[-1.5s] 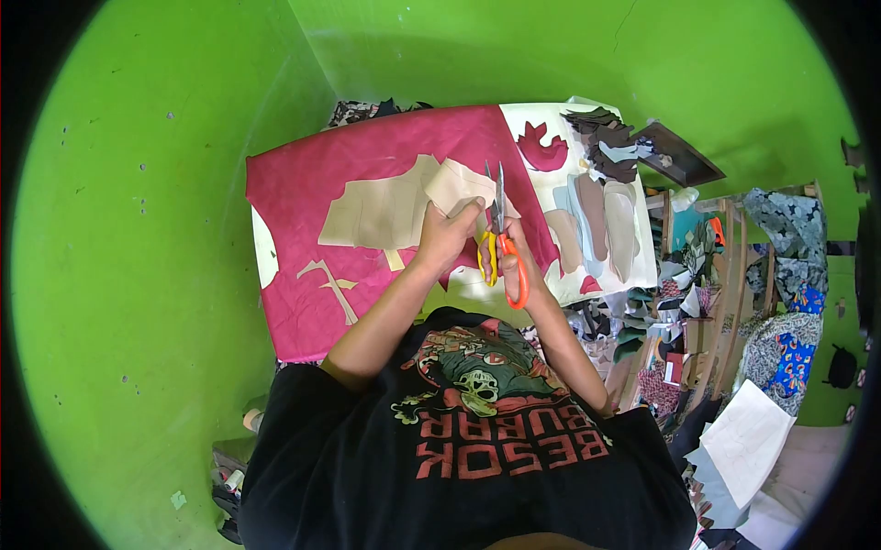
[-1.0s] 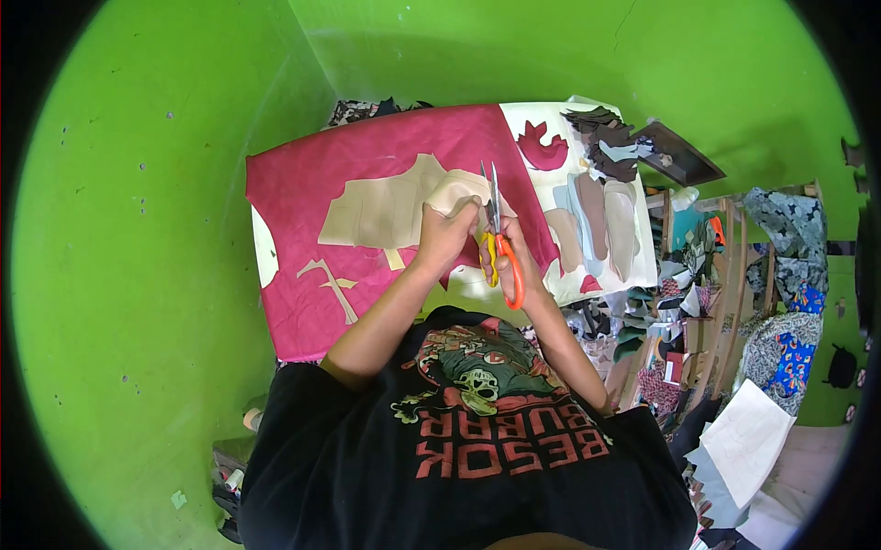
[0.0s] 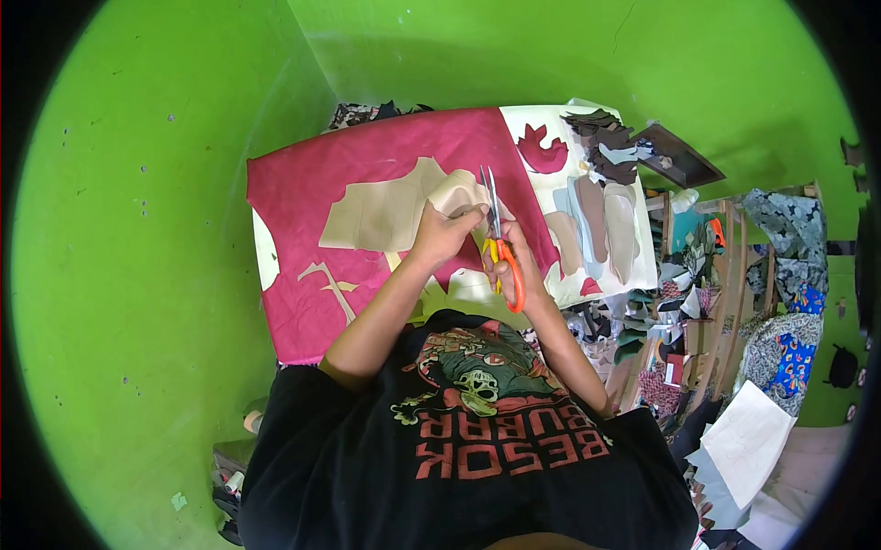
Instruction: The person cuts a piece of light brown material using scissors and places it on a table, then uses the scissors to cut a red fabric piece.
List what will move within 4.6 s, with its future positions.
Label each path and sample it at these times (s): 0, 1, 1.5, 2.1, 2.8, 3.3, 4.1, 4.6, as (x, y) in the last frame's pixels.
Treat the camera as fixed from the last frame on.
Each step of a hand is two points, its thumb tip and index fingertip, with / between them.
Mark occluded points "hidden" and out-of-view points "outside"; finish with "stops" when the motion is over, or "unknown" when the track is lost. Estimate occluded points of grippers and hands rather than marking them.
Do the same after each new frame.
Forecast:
left hand: (481, 208)/(482, 197) (475, 200)/(460, 178) (475, 201)/(456, 167) (475, 209)/(457, 168) (477, 210)/(461, 160) (479, 209)/(460, 163) (475, 210)/(458, 168) (475, 207)/(453, 162)
right hand: (489, 266)/(492, 236) (492, 268)/(485, 239) (495, 261)/(487, 241) (508, 264)/(484, 241) (513, 265)/(484, 243) (503, 256)/(489, 242) (514, 260)/(486, 247) (523, 260)/(479, 241)

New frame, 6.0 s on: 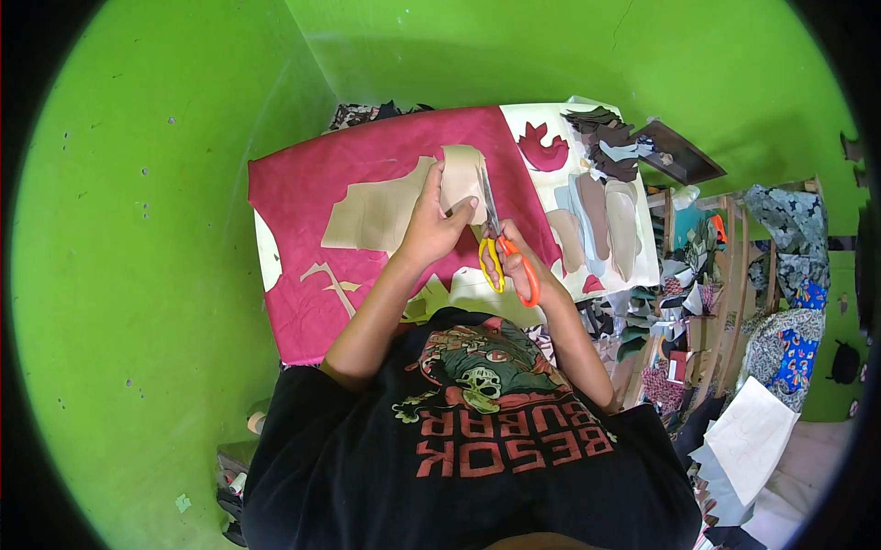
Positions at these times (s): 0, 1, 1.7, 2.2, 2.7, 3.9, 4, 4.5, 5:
left hand: (476, 200)/(459, 160) (467, 208)/(449, 165) (471, 216)/(454, 168) (477, 216)/(462, 165) (479, 216)/(466, 163) (477, 221)/(464, 167) (477, 223)/(464, 167) (490, 230)/(471, 166) (487, 230)/(468, 154)
right hand: (524, 258)/(484, 242) (500, 264)/(481, 246) (481, 269)/(496, 240) (485, 267)/(495, 245) (497, 265)/(490, 246) (497, 271)/(489, 245) (486, 269)/(485, 245) (489, 269)/(491, 249) (501, 248)/(495, 249)

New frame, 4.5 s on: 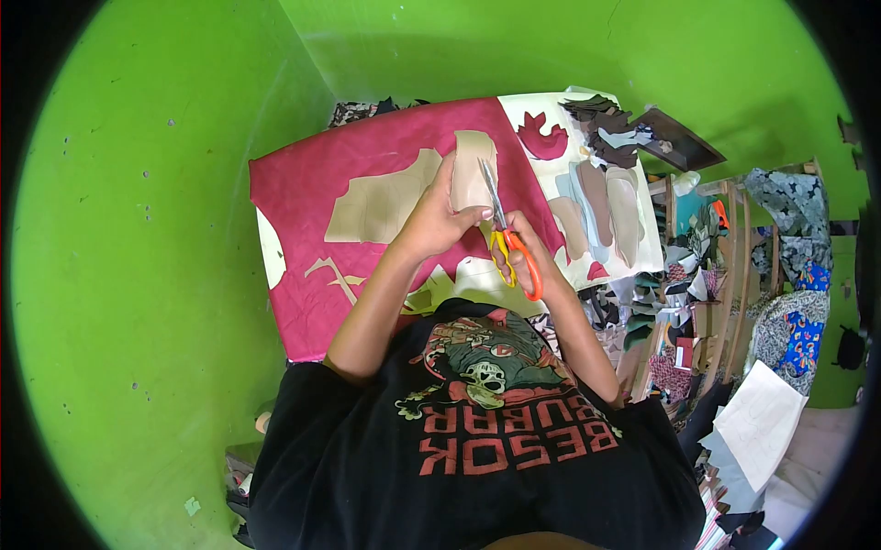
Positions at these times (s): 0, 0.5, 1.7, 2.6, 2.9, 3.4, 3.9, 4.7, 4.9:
left hand: (493, 214)/(472, 152) (491, 214)/(469, 139) (491, 205)/(485, 159) (484, 193)/(465, 145) (484, 187)/(460, 142) (488, 193)/(468, 143) (493, 197)/(475, 141) (495, 204)/(488, 156) (488, 184)/(466, 142)
right hand: (494, 253)/(495, 234) (505, 232)/(498, 234) (526, 245)/(498, 217) (511, 244)/(493, 225) (506, 250)/(491, 224) (517, 248)/(495, 221) (517, 247)/(494, 217) (514, 238)/(498, 215) (511, 238)/(498, 216)

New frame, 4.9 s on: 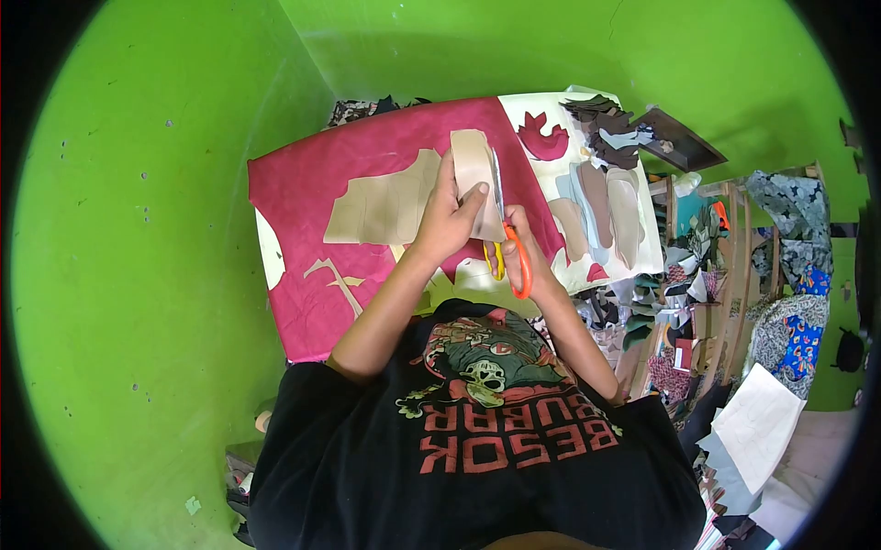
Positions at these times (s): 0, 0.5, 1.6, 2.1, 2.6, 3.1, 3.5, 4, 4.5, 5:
left hand: (487, 188)/(466, 145) (488, 192)/(471, 147) (491, 196)/(473, 152) (480, 184)/(463, 150) (479, 186)/(461, 150) (483, 188)/(469, 150) (486, 191)/(471, 151) (483, 201)/(478, 170) (484, 191)/(471, 154) (485, 191)/(471, 157)
right hand: (509, 244)/(497, 220) (506, 248)/(497, 220) (500, 251)/(501, 219) (498, 251)/(494, 222) (492, 248)/(493, 221) (507, 252)/(494, 218) (513, 259)/(493, 224) (529, 269)/(494, 222) (525, 262)/(496, 216) (487, 255)/(501, 219)

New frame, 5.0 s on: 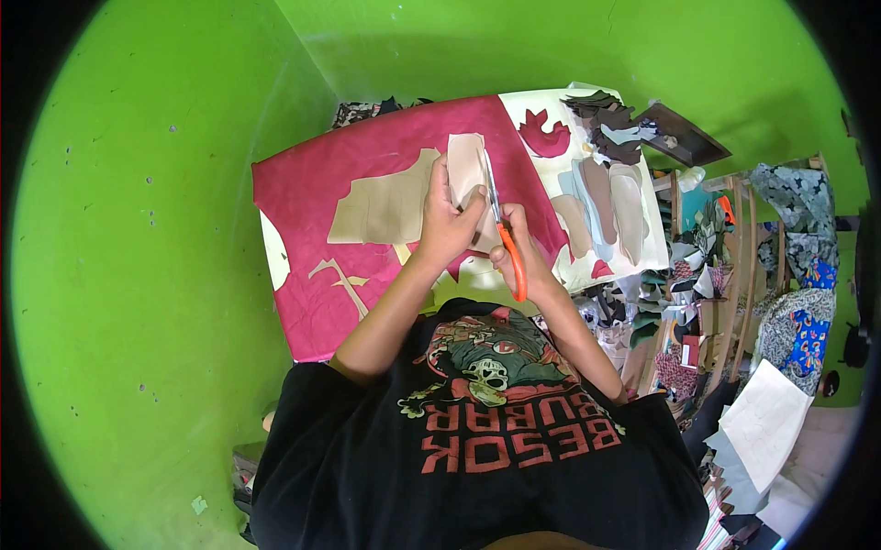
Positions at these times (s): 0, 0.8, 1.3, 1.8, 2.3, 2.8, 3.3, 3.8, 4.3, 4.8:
small light brown material piece: (471, 187) (472, 183) (477, 187) (480, 189) (486, 190) (473, 187) (473, 200) (478, 206) stops
left hand: (482, 187)/(467, 154) (483, 188)/(462, 147) (487, 190)/(468, 148) (490, 194)/(474, 153) (493, 203)/(482, 157) (470, 171)/(469, 157) (477, 176)/(482, 191) (481, 178)/(488, 195) stops
right hand: (485, 250)/(500, 215) (476, 248)/(498, 219) (479, 244)/(504, 217) (500, 239)/(503, 217) (503, 226)/(502, 214) (510, 225)/(506, 205) (491, 237)/(498, 214) (509, 235)/(501, 211) (510, 237)/(499, 213) (495, 237)/(505, 213)

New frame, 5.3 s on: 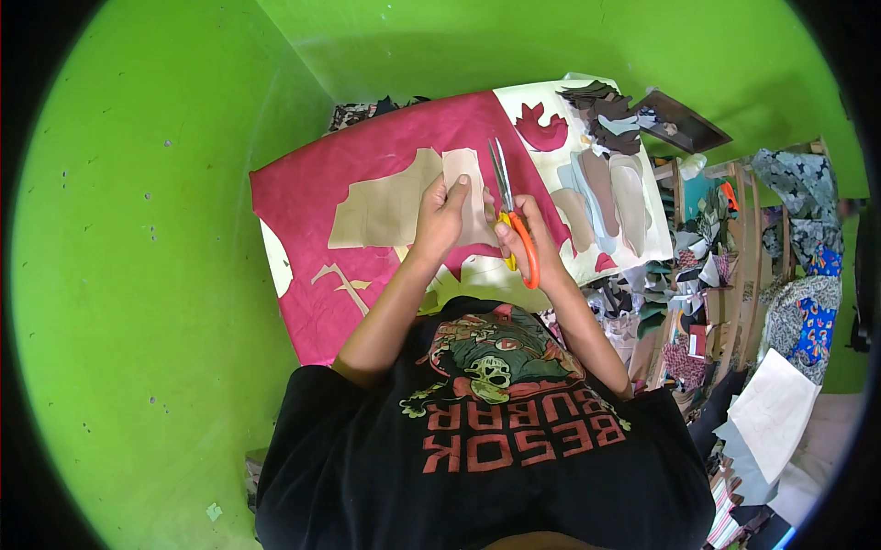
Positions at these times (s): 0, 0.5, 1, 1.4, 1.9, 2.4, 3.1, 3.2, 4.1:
orange and yellow handled scissors: (509, 212) (520, 223) (565, 235) (584, 225) (565, 221) (564, 204) (499, 243) (498, 245) (506, 240)
small light brown material piece: (469, 198) (475, 209) (510, 223) (502, 216) (515, 230) (516, 254) (443, 274) (452, 265) (522, 264)
left hand: (468, 175)/(480, 179) (479, 213)/(480, 187) (512, 232)/(509, 210) (484, 208)/(493, 208) (499, 232)/(517, 233) (497, 280)/(495, 271) (441, 270)/(441, 255) (445, 272)/(446, 266) (522, 284)/(511, 257)
right hand: (492, 225)/(506, 210) (498, 246)/(517, 217) (540, 253)/(558, 229) (567, 236)/(577, 222) (554, 233)/(558, 227) (548, 224)/(555, 205) (498, 254)/(511, 239) (498, 252)/(510, 238) (527, 261)/(520, 252)

